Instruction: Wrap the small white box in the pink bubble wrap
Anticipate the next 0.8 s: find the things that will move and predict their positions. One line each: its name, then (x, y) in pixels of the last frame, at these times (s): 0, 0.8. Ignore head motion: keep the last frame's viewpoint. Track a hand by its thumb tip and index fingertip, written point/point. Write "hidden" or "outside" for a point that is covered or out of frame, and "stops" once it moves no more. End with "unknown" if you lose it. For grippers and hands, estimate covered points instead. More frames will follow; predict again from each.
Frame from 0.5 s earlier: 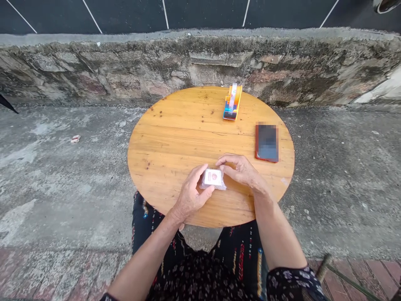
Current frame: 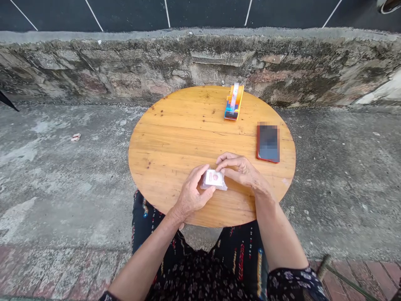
left hand: (213, 187)/(210, 166) (194, 188)/(191, 170)
right hand: (221, 170)/(217, 174) (309, 227)/(305, 218)

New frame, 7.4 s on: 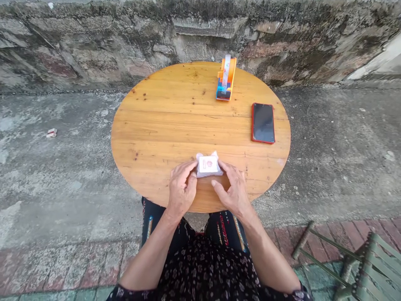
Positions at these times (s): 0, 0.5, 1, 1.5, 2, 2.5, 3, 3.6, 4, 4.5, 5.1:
right hand: (214, 182)/(217, 162) (216, 183)/(219, 160) (217, 180)/(224, 156) (212, 175)/(218, 150) (224, 170)/(221, 160) (210, 162)/(207, 155) (214, 172)/(211, 165) (214, 159)/(212, 159) (210, 164)/(208, 165) (211, 164)/(209, 165) (211, 158)/(210, 162)

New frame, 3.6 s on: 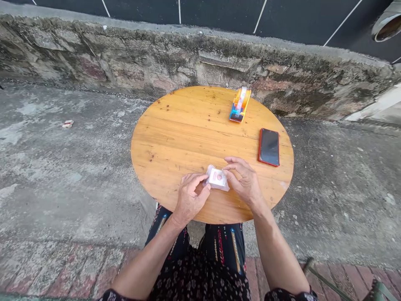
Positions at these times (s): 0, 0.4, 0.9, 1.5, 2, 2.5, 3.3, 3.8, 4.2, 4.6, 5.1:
pink bubble wrap sheet: (217, 179) (217, 178) (217, 179) (217, 178) (217, 178) (217, 175) (219, 169) (221, 168) (218, 167) (217, 168) (222, 168)
left hand: (207, 185)/(210, 178) (207, 185)/(210, 178) (207, 185)/(210, 179) (208, 185)/(210, 179) (207, 184)/(210, 178) (210, 185)/(208, 170) (205, 191)/(214, 175) (206, 188)/(215, 176) (209, 190)/(208, 171) (206, 148)/(207, 142) (213, 144)/(215, 139)
right hand: (226, 171)/(223, 171) (221, 175)/(218, 176) (222, 175)/(219, 176) (223, 170)/(221, 173) (223, 161)/(223, 166) (227, 154)/(228, 160) (236, 127)/(236, 133) (230, 130)/(230, 136) (224, 135)/(230, 137) (217, 150)/(225, 147) (236, 147)/(235, 152)

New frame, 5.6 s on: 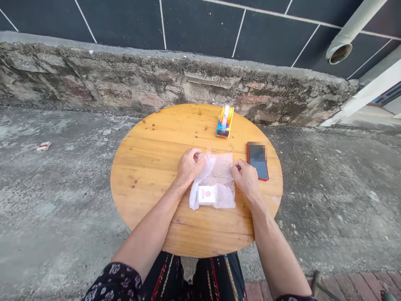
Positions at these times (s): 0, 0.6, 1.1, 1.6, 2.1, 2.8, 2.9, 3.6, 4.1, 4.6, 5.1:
small white box: (207, 195) (207, 195) (207, 195) (207, 195) (207, 195) (221, 193) (242, 193) (253, 191) stops
pink bubble wrap sheet: (213, 181) (208, 178) (207, 178) (207, 189) (205, 195) (202, 195) stops
left hand: (204, 157)/(202, 155) (186, 171)/(183, 174) (185, 167)/(180, 171) (185, 167)/(182, 169) (183, 187)/(177, 166) (178, 184)/(175, 165) (178, 184)/(175, 165) (176, 184)/(175, 166) (192, 196)/(199, 187) (194, 201)/(199, 190) (196, 204)/(203, 189)
right hand: (233, 167)/(233, 172) (235, 166)/(233, 170) (231, 169)/(229, 165) (225, 244)/(218, 243) (192, 265)/(187, 242) (223, 200)/(222, 179) (240, 199)/(242, 178) (230, 219)/(224, 206) (210, 201)/(206, 185) (210, 208)/(209, 191) (208, 194)/(202, 181)

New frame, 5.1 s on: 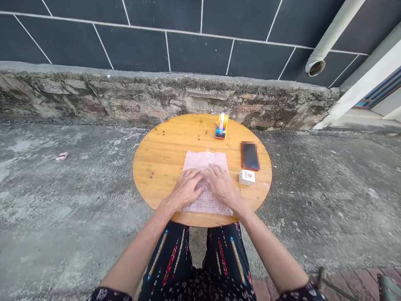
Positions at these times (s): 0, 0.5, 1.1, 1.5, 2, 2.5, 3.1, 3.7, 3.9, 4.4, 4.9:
small white box: (247, 177) (247, 177) (247, 177) (247, 177) (247, 177) (247, 177) (247, 177) (247, 177) (247, 178) (221, 178) (204, 179)
left hand: (202, 188)/(206, 177) (201, 190)/(202, 177) (200, 189)/(203, 177) (191, 167)/(192, 159) (187, 199)/(189, 189) (198, 204)/(200, 193) (198, 202)/(201, 190) (165, 264)/(170, 256) (185, 272)/(189, 267) (202, 278)/(205, 270) (198, 278)/(202, 272)
right hand: (211, 180)/(206, 171) (207, 171)/(204, 164) (207, 173)/(207, 163) (208, 171)/(209, 162) (207, 172)/(208, 162) (204, 182)/(202, 171) (223, 218)/(218, 205) (253, 189)/(259, 171) (247, 185)/(251, 170) (222, 188)/(224, 172) (221, 199)/(222, 184)

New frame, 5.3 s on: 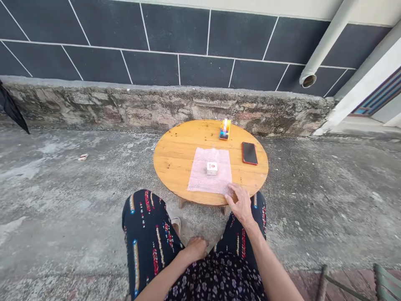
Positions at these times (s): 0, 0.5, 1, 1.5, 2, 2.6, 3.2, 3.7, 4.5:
left hand: (204, 253)/(206, 251) (211, 240)/(216, 242) (206, 184)/(209, 182) (205, 184)/(207, 184) (208, 174)/(208, 174) (206, 180)/(208, 180) (205, 183)/(206, 185) (210, 169)/(210, 169) (211, 169)/(211, 170)
right hand: (226, 195)/(227, 186) (222, 189)/(219, 188) (223, 184)/(221, 185) (216, 173)/(211, 162) (224, 170)/(219, 165) (226, 166)/(223, 164) (216, 175)/(210, 162) (222, 172)/(219, 163) (225, 172)/(223, 167)

